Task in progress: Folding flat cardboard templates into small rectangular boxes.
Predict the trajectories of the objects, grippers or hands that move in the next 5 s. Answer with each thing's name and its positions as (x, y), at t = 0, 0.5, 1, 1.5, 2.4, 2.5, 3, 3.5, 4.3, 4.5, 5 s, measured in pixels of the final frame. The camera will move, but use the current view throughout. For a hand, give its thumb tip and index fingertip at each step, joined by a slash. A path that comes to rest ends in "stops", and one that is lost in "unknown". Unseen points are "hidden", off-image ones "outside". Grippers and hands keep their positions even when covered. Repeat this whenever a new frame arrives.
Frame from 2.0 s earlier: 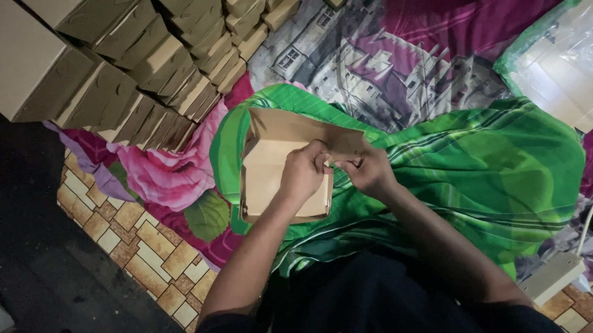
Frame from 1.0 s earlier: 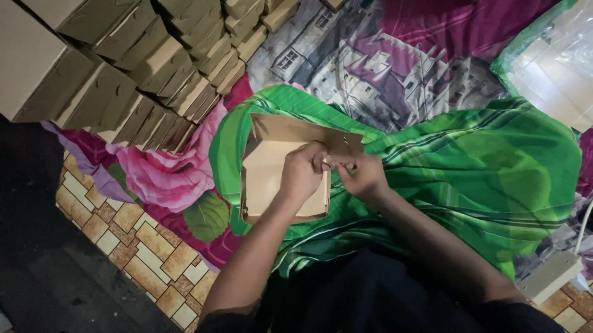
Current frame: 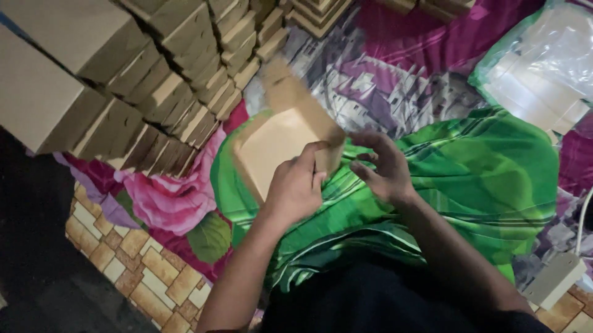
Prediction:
brown cardboard clamshell box: (285, 139) (377, 141) (366, 130) (348, 138) (408, 200) (400, 205) (385, 199) (380, 197) (380, 189) (377, 186) (372, 179)
left hand: (321, 174)/(325, 144) (355, 170)/(360, 171) (338, 159)/(338, 161) (359, 167)/(377, 165) (407, 138)/(408, 132) (395, 142)/(393, 133) (365, 132)/(367, 130) (368, 128)/(370, 130) (377, 123)/(382, 123) (380, 121)/(386, 122) (373, 116)/(380, 118)
right hand: (348, 165)/(357, 132) (472, 143)/(444, 118) (425, 168)/(418, 136) (394, 164)/(394, 159) (434, 147)/(422, 139) (429, 148)/(424, 142) (389, 139)/(399, 141) (377, 135)/(389, 142) (387, 102)/(401, 120) (391, 104)/(405, 121) (386, 111)/(392, 121)

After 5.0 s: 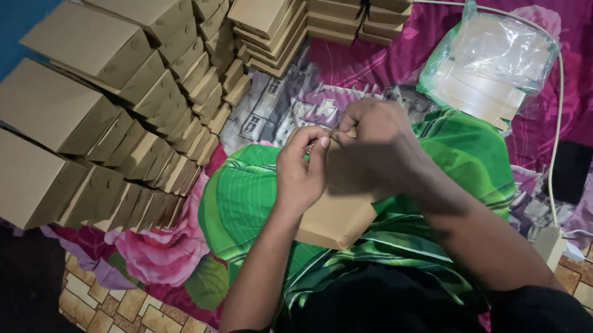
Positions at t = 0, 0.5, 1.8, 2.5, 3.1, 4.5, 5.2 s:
brown cardboard clamshell box: (337, 192) (338, 196) (332, 171) (331, 174) (350, 194) (346, 217) (346, 219)
left hand: (324, 138)/(329, 138) (323, 140)/(327, 138) (266, 140)/(265, 132) (275, 142)/(272, 142) (299, 154)/(275, 126) (335, 154)/(339, 151) (335, 154)/(329, 160)
right hand: (337, 131)/(345, 138) (337, 143)/(346, 127) (366, 152)/(373, 115) (370, 150)/(373, 120) (377, 146)/(369, 140) (350, 157)/(348, 147) (345, 156)/(340, 152)

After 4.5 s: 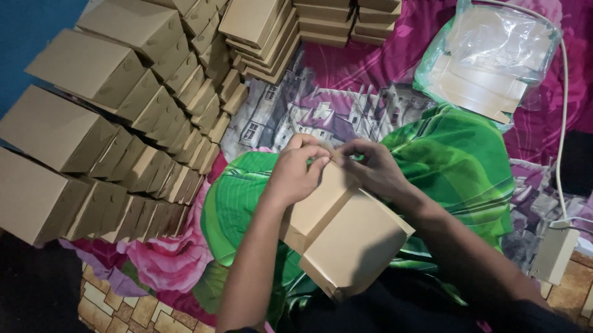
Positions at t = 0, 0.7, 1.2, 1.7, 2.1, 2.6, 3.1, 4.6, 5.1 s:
brown cardboard clamshell box: (338, 220) (338, 223) (340, 222) (342, 222) (345, 226) (354, 176) (355, 172) (335, 119) (337, 128)
left hand: (324, 158)/(328, 155) (324, 159)/(319, 164) (320, 155)/(319, 159) (325, 151)/(325, 151) (328, 154)/(335, 151) (288, 133)/(298, 132) (293, 145)/(300, 144) (316, 142)/(307, 136) (316, 145)/(308, 137)
right hand: (340, 160)/(338, 150) (334, 160)/(330, 156) (334, 158)/(331, 153) (336, 158)/(335, 144) (335, 160)/(336, 146) (367, 153)/(346, 143) (416, 122)/(377, 116) (368, 128)/(367, 117) (367, 131)/(370, 127)

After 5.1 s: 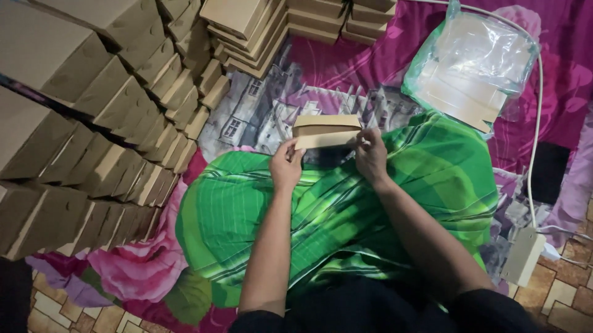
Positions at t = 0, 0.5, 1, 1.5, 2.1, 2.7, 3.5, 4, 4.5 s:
brown cardboard clamshell box: (326, 131) (330, 134) (330, 135) (329, 132) (328, 134) (331, 142) (329, 147) stops
left hand: (304, 149)/(296, 139) (302, 148)/(299, 138) (304, 152)/(301, 143) (301, 148)/(301, 139) (299, 147)/(294, 132) (308, 150)/(296, 134) (317, 153)/(313, 145) (313, 152)/(317, 145) (310, 144)/(304, 131)
right hand: (357, 136)/(360, 131) (360, 139)/(362, 131) (358, 136)/(361, 135) (363, 143)/(360, 131) (360, 140)/(362, 127) (365, 131)/(362, 120) (334, 146)/(334, 130) (320, 135)/(307, 131) (343, 162)/(335, 131)

